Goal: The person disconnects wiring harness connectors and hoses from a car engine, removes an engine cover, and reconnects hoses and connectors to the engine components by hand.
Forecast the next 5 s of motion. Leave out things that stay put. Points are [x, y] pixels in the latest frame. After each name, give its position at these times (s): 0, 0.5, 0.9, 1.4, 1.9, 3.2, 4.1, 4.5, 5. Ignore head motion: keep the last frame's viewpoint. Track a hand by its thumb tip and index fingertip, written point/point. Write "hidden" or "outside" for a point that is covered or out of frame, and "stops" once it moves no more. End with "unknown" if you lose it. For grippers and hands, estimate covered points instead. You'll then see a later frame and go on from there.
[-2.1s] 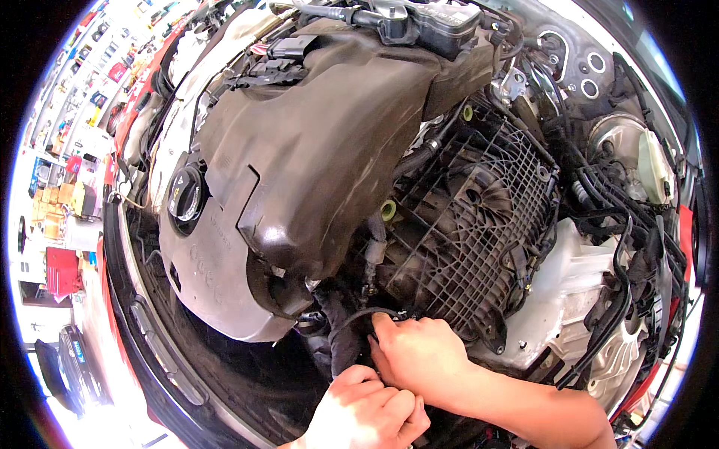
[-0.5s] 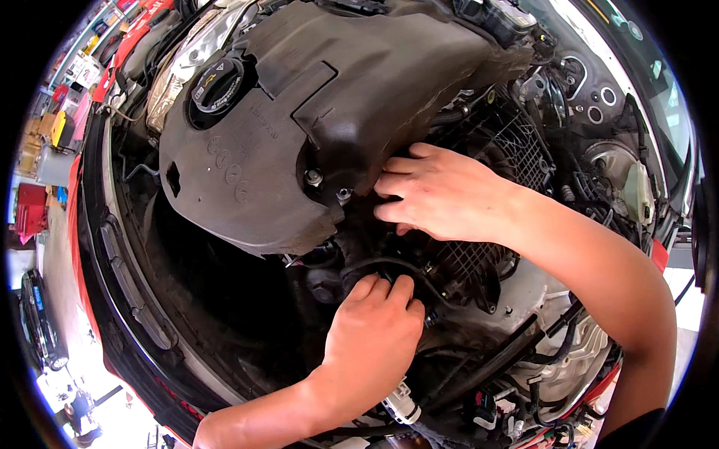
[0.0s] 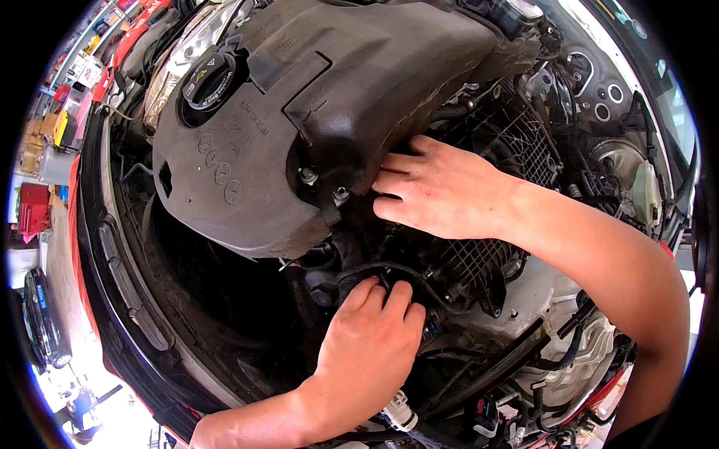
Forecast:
black wiring harness with white plastic guide: [394, 406] [394, 406] [397, 403] [395, 394] [395, 384] [389, 356] [381, 353] [413, 338] [422, 352]
left hand: [405, 341]/[403, 319] [403, 340]/[399, 317] [407, 324]/[415, 304] [403, 313]/[417, 297] [409, 301]/[419, 294] [377, 326]/[396, 322] [418, 290]/[418, 309] [401, 230]/[396, 250] [383, 240]/[386, 239]
right hand: [396, 212]/[394, 200] [399, 216]/[399, 204] [405, 219]/[402, 213] [394, 223]/[395, 216] [400, 230]/[394, 216] [426, 325]/[484, 241] [426, 298]/[485, 238] [435, 199]/[433, 188] [413, 200]/[410, 191]

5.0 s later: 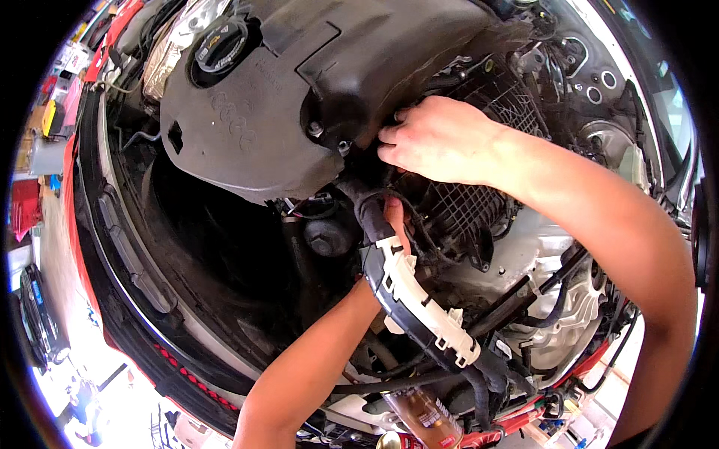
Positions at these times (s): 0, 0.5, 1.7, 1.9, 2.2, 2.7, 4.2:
black wiring harness with white plastic guide: [416, 309] [433, 308] [395, 305] [418, 299] [460, 287] [412, 301] [403, 308]
left hand: [379, 199]/[381, 200] [407, 204]/[415, 211] [363, 192]/[376, 186] [370, 178]/[384, 172] [379, 169]/[394, 162] [369, 181]/[394, 176] [368, 197]/[388, 194]
right hand: [409, 160]/[407, 153] [415, 168]/[415, 161] [398, 131]/[409, 132] [396, 127]/[409, 129] [402, 122]/[419, 126] [417, 196]/[415, 194] [396, 198]/[403, 202]

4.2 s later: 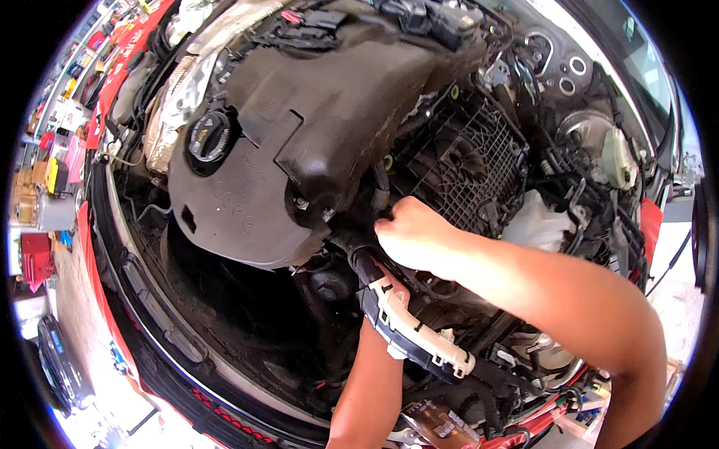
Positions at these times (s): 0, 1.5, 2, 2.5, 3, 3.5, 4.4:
black wiring harness with white plastic guide: [411, 333] [424, 327] [417, 329] [419, 331] [429, 329] [430, 321] [443, 312]
left hand: [365, 239]/[383, 232] [391, 239]/[371, 226] [378, 250]/[379, 246] [384, 257]/[378, 244] [365, 246]/[373, 235] [361, 233]/[371, 228] [377, 220]/[390, 224]
right hand: [385, 240]/[394, 241] [401, 208]/[393, 198] [406, 209]/[392, 202] [391, 205]/[389, 190] [408, 204]/[394, 193] [405, 200]/[389, 194] [376, 180]/[400, 177]

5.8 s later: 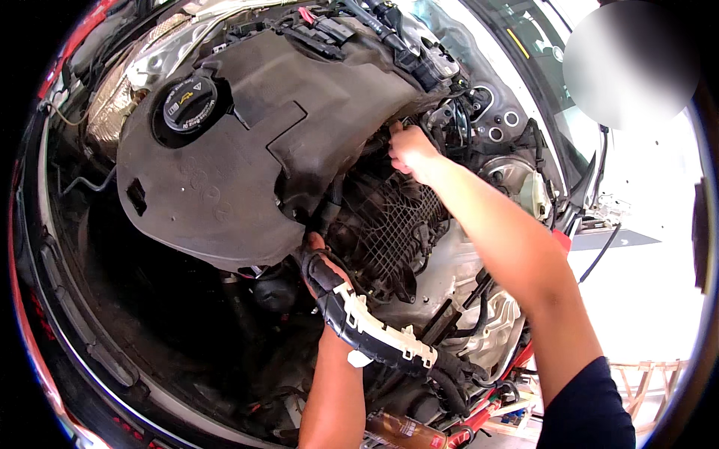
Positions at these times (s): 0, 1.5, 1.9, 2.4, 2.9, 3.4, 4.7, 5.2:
black wiring harness with white plastic guide: [375, 333] [371, 335] [339, 349] [338, 349] [318, 330] [318, 341] [307, 315] [366, 308]
left hand: [316, 242]/[318, 234] [312, 257]/[307, 244] [277, 266]/[279, 258] [279, 258]/[284, 252] [312, 264]/[301, 264] [327, 275]/[321, 275] [333, 250]/[304, 255] [369, 337]/[386, 319]
right hand: [386, 127]/[385, 144] [316, 192]/[327, 192] [311, 193]/[323, 194] [303, 191]/[317, 195] [489, 327]/[494, 313] [508, 369]/[512, 361] [464, 384]/[471, 373] [438, 390]/[449, 353]

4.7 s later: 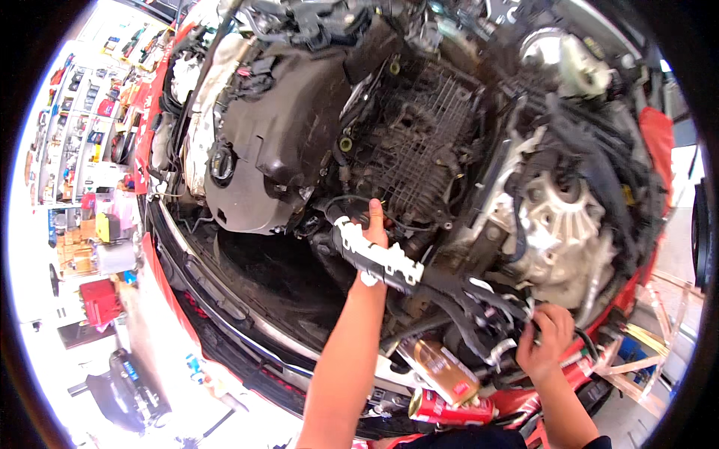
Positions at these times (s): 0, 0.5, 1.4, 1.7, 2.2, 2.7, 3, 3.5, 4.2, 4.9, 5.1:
black wiring harness with white plastic guide: [376, 257] [376, 240] [299, 279] [286, 262] [292, 260] [284, 286] stops
small black connector with yellow tab and short lead: hidden hidden hidden hidden hidden hidden hidden [338, 296] [317, 308] [304, 309] [305, 314]
left hand: [372, 199]/[366, 209] [382, 267]/[404, 250] [255, 335]/[284, 331] [267, 335]/[255, 311] [287, 339]/[261, 315] [375, 253]/[360, 245] [373, 224]/[370, 227] [341, 271]/[345, 274] [332, 307]/[322, 291] [317, 311]/[312, 295] [311, 315]/[311, 299]
right hand: [533, 325]/[536, 313] [474, 327]/[498, 285] [541, 362]/[567, 346] [532, 361]/[541, 348] [529, 379]/[543, 366] [535, 231]/[543, 201] [542, 218]/[544, 187] [541, 211]/[532, 189] [527, 207]/[523, 185] [532, 206]/[528, 186] [534, 208]/[530, 188]

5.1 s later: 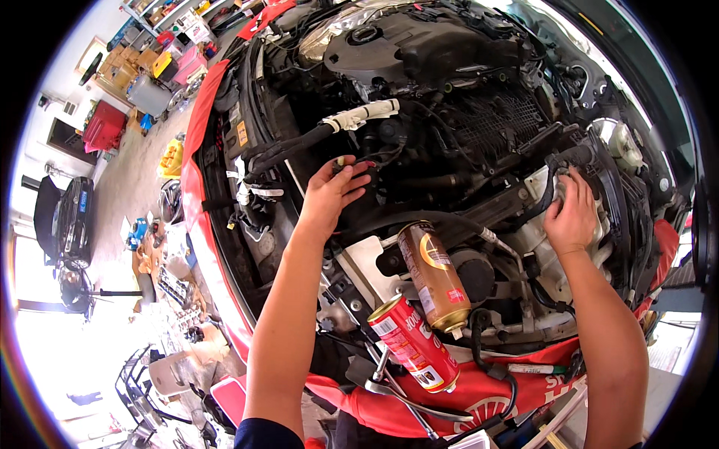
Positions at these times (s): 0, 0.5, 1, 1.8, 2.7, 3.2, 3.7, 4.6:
small black connector with yellow tab and short lead: [339, 165] [355, 174] [354, 170] [351, 183] [340, 181] [338, 184] [337, 181] [342, 179]
left hand: [347, 165]/[353, 159] [345, 166]/[368, 166] [339, 166]/[364, 162] [355, 190]/[369, 174] [358, 169]/[353, 183] [358, 172]/[346, 178] [359, 171]/[356, 170] [360, 170]/[362, 170]

